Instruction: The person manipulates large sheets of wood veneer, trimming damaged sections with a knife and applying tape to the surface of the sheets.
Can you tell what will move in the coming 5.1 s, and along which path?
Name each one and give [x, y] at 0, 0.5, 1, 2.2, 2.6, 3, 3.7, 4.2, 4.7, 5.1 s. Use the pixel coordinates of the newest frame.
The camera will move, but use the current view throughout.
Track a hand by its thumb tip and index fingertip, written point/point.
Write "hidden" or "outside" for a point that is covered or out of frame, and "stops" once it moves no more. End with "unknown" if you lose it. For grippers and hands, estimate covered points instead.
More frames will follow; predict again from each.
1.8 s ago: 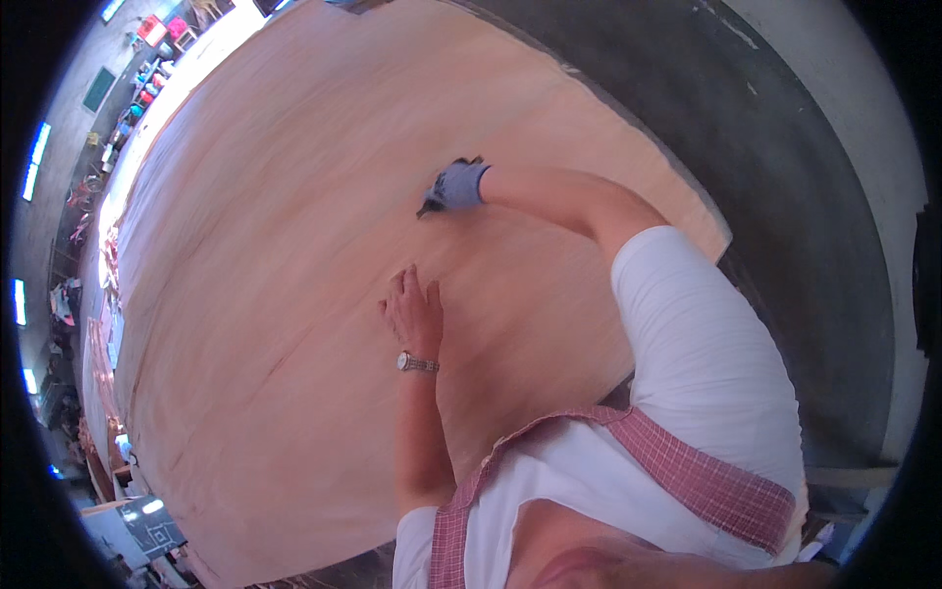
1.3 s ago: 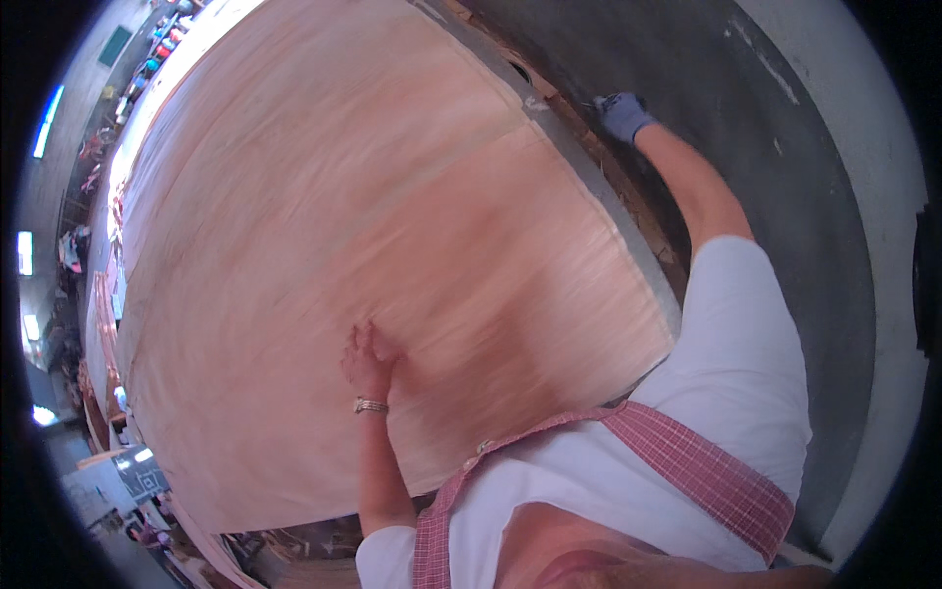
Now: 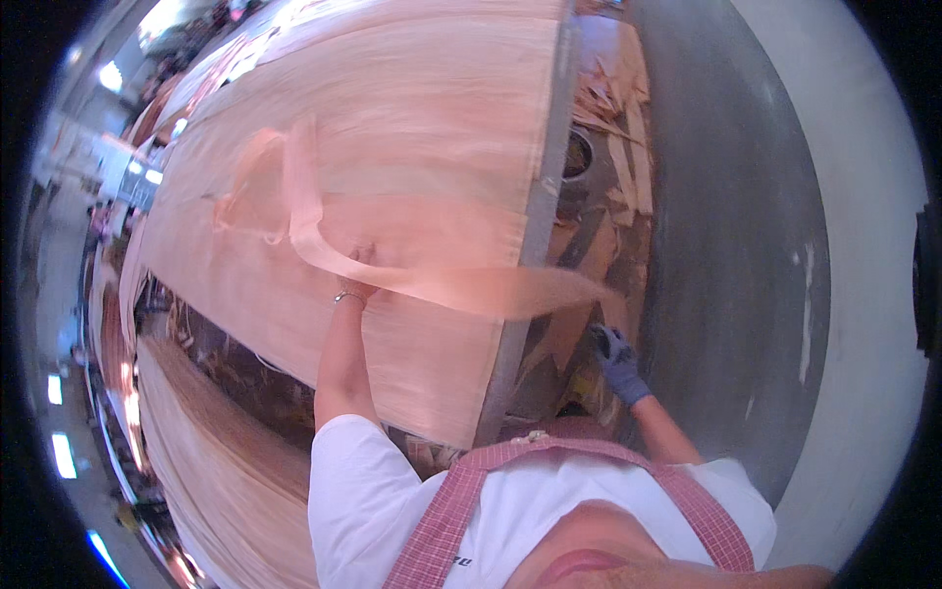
small utility knife: [599, 333] [361, 194] [484, 125] [404, 157] [405, 153] [424, 130] [464, 112] [545, 164] [610, 215] [648, 250]
long narrow veneer strip: [397, 280] [374, 228] [383, 143] [329, 143] [321, 132] [303, 106] [338, 86] [436, 130] [521, 188] [596, 193]
left hand: [385, 270]/[370, 245] [408, 273]/[387, 246] [332, 197]/[351, 196] [281, 199]/[289, 191] [247, 207]/[255, 199] [258, 210]/[267, 201] [245, 223]/[250, 211] [228, 196]/[238, 188] [458, 184]/[440, 148] [466, 177]/[468, 173]
right hand: [598, 347]/[600, 327] [361, 212]/[364, 198] [483, 140]/[489, 136] [404, 166]/[409, 139] [417, 148]/[416, 140] [428, 134]/[423, 123] [465, 117]/[462, 109] [722, 196]/[728, 203] [676, 333]/[684, 331] [643, 265]/[652, 263]

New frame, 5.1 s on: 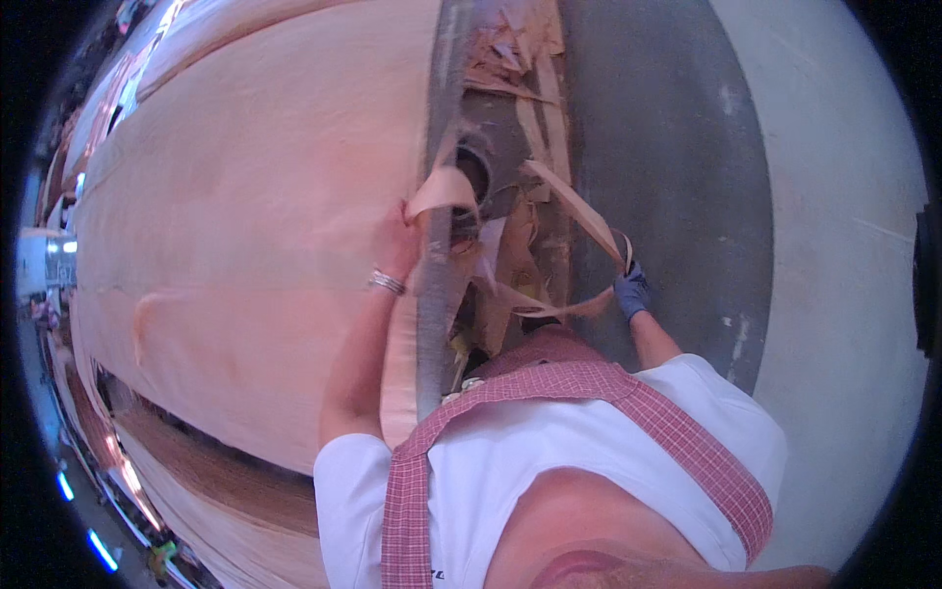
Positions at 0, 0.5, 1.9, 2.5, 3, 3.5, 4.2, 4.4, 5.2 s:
small utility knife: [624, 250] hidden [834, 181] [529, 143] [461, 130] [457, 132] [414, 242] [460, 111] [361, 218]
long narrow veneer strip: [567, 199] [626, 189] hidden hidden hidden hidden hidden hidden hidden
white paper tape strip: hidden [885, 133] [654, 191] [491, 183] [460, 114] [435, 245] [388, 313] [402, 264] [378, 247]
left hand: [414, 221]/[414, 213] [779, 138]/[780, 108] [848, 80]/[826, 71] [447, 207]/[449, 212] [433, 166]/[423, 183] [433, 382]/[428, 390] [367, 367]/[368, 374] [359, 392]/[360, 400] [377, 285]/[382, 298]
right hand: [620, 269]/[628, 263] [647, 228]/[679, 210] [799, 141]/[820, 114] [528, 155]/[532, 160] [453, 140]/[452, 134] [447, 141]/[455, 132] [422, 249]/[414, 247] [466, 123]/[466, 119] [378, 224]/[384, 220]

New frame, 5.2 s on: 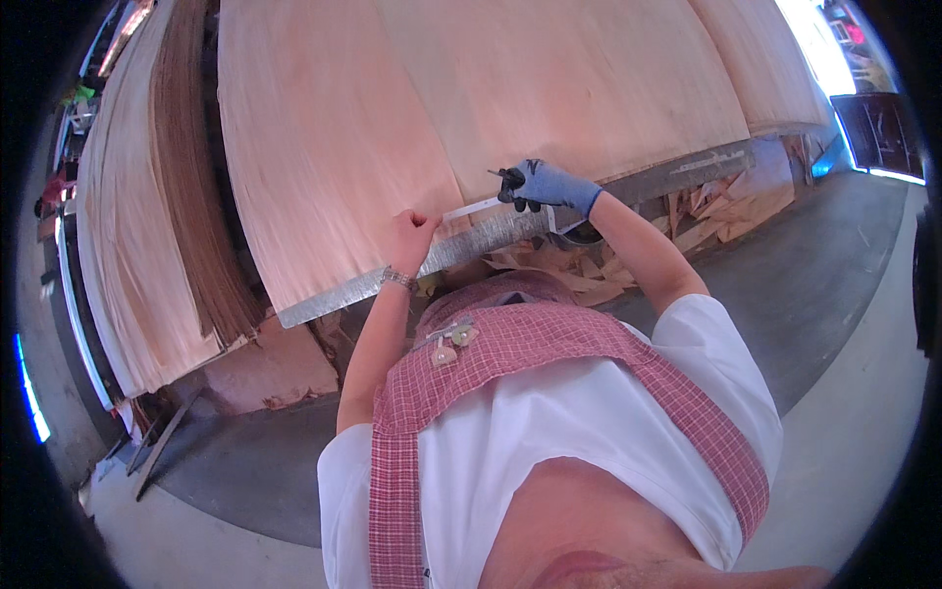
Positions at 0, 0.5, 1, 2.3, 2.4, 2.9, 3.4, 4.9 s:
small utility knife: [503, 174] [504, 173] [443, 60] [295, 209] [282, 211] [205, 176] [212, 47] [306, 8]
white paper tape strip: [478, 206] [494, 201] [536, 143] [286, 205] [272, 205] [200, 173] [205, 51] [230, 58]
left hand: [437, 217]/[424, 227] [486, 241]/[470, 204] [472, 218]/[461, 185] [276, 189]/[282, 194] [260, 189]/[267, 193] [192, 153]/[197, 152] [202, 52]/[209, 46] outside
right hand: [504, 200]/[511, 200] [509, 196]/[516, 200] [439, 74]/[447, 79] [288, 218]/[292, 215] [277, 221]/[282, 217] [205, 182]/[207, 177] [207, 51]/[213, 49] [300, 4]/[306, 12]

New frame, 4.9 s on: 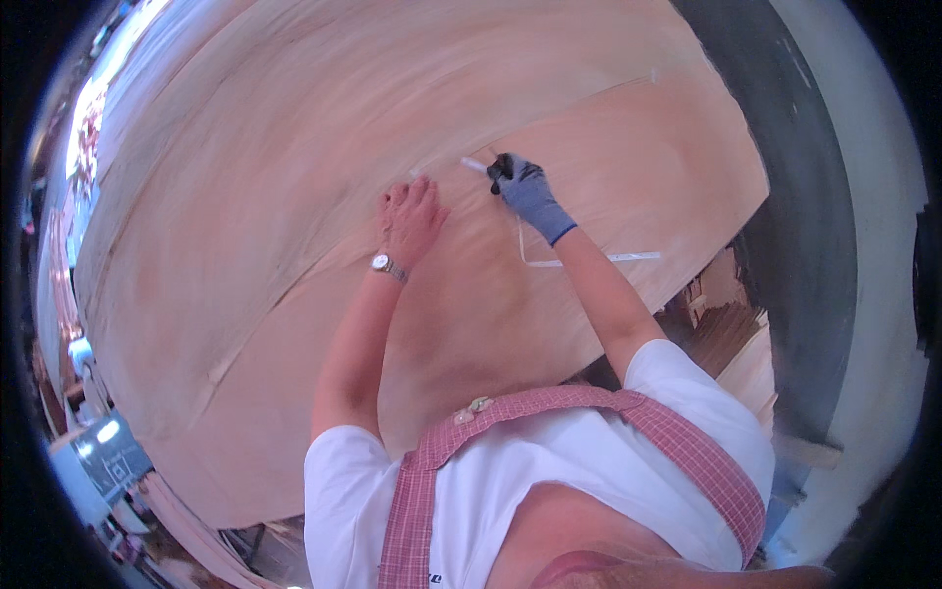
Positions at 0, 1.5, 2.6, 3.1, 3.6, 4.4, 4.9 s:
small utility knife: [497, 161] [349, 265] [268, 309] [284, 313] [262, 388] [227, 386] [204, 458]
white paper tape strip: [552, 264] [442, 267] [344, 330] [357, 322] [301, 379] [281, 416] [237, 467]
left hand: [439, 210]/[434, 182] [309, 285]/[303, 267] [264, 355]/[251, 333] [273, 353]/[264, 329] [260, 414]/[233, 398] [233, 419]/[221, 405] [181, 443]/[187, 439]
right hand: [492, 168]/[496, 167] [337, 285]/[346, 287] [265, 324]/[273, 319] [279, 329]/[291, 323] [258, 393]/[262, 383] [235, 398]/[238, 394] [201, 463]/[208, 460]

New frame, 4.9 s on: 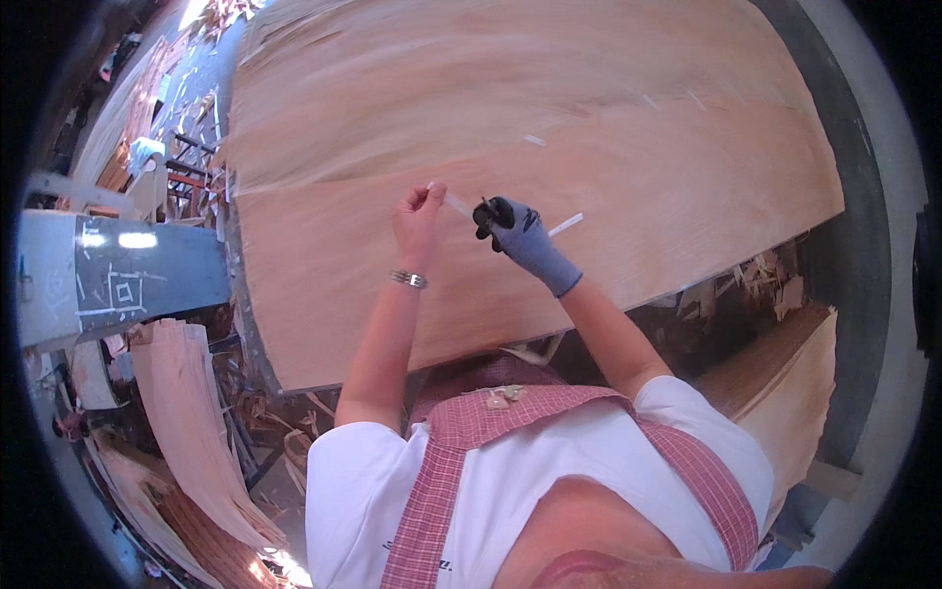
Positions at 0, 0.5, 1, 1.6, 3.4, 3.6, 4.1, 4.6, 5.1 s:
small utility knife: [489, 211] [430, 189] [360, 256] [289, 191] [345, 363] [385, 471] [452, 567] [459, 563] [354, 447]
white paper tape strip: [559, 227] [506, 228] [341, 251] [274, 192] hidden hidden hidden hidden hidden
large veneer sheet: [559, 199] [559, 199] [559, 199] [559, 199] [559, 199] [559, 199] [559, 199] [559, 199] [464, 246]
thin bamboo stick: hidden hidden hidden hidden outside outside outside outside [384, 479]
left hand: [439, 188]/[443, 192] [411, 205]/[411, 179] [341, 246]/[337, 214] [266, 208]/[260, 184] [327, 205]/[345, 182] [328, 204]/[346, 183] [330, 382]/[341, 346] [322, 346]/[332, 327] [330, 327]/[329, 324]
right hand: [478, 215]/[481, 220] [432, 192]/[442, 196] [346, 261]/[351, 263] [278, 199]/[284, 201] [318, 320]/[338, 327] [377, 469]/[384, 475] [453, 568]/[455, 573] [460, 562]/[461, 567] [346, 439]/[355, 438]

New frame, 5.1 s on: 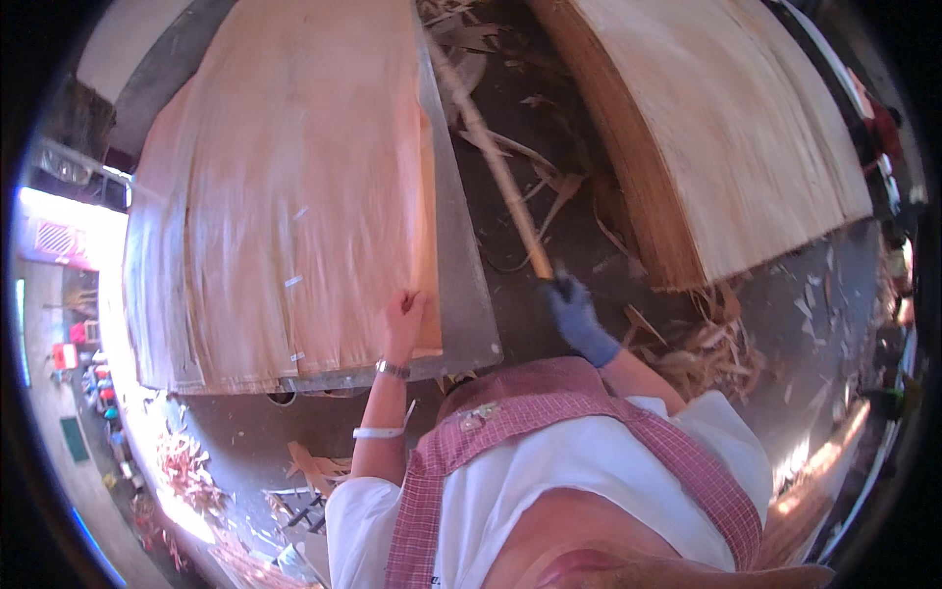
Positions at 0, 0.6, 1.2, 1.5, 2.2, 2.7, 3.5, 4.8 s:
small utility knife: [556, 283] [438, 274] [561, 268] [637, 241] [529, 149] [457, 101] [472, 163] [414, 295]
large veneer sheet: [361, 169] [341, 168] [324, 164] [338, 154] [339, 122] [336, 123] [336, 127] [363, 161]
thin bamboo stick: [483, 140] [310, 204] [274, 198] [284, 168] [311, 126] [308, 126] [295, 144] [304, 190]
wide jagged veneer offcut: [431, 221] [423, 243] [467, 250] [536, 216] [478, 112] [471, 136] [474, 144] [598, 415]
left hand: [419, 295]/[420, 301] [386, 289]/[391, 283] [298, 279]/[305, 277] [331, 286]/[336, 284] [362, 346]/[362, 347] [365, 346]/[365, 349] [361, 361]/[361, 366] [383, 290]/[386, 301]
right hand: [546, 289]/[545, 281] [426, 270]/[432, 274] [552, 268]/[563, 259] [630, 246]/[642, 237] [409, 76]/[416, 76] [447, 117]/[461, 100] [470, 167]/[470, 162] [399, 303]/[422, 298]

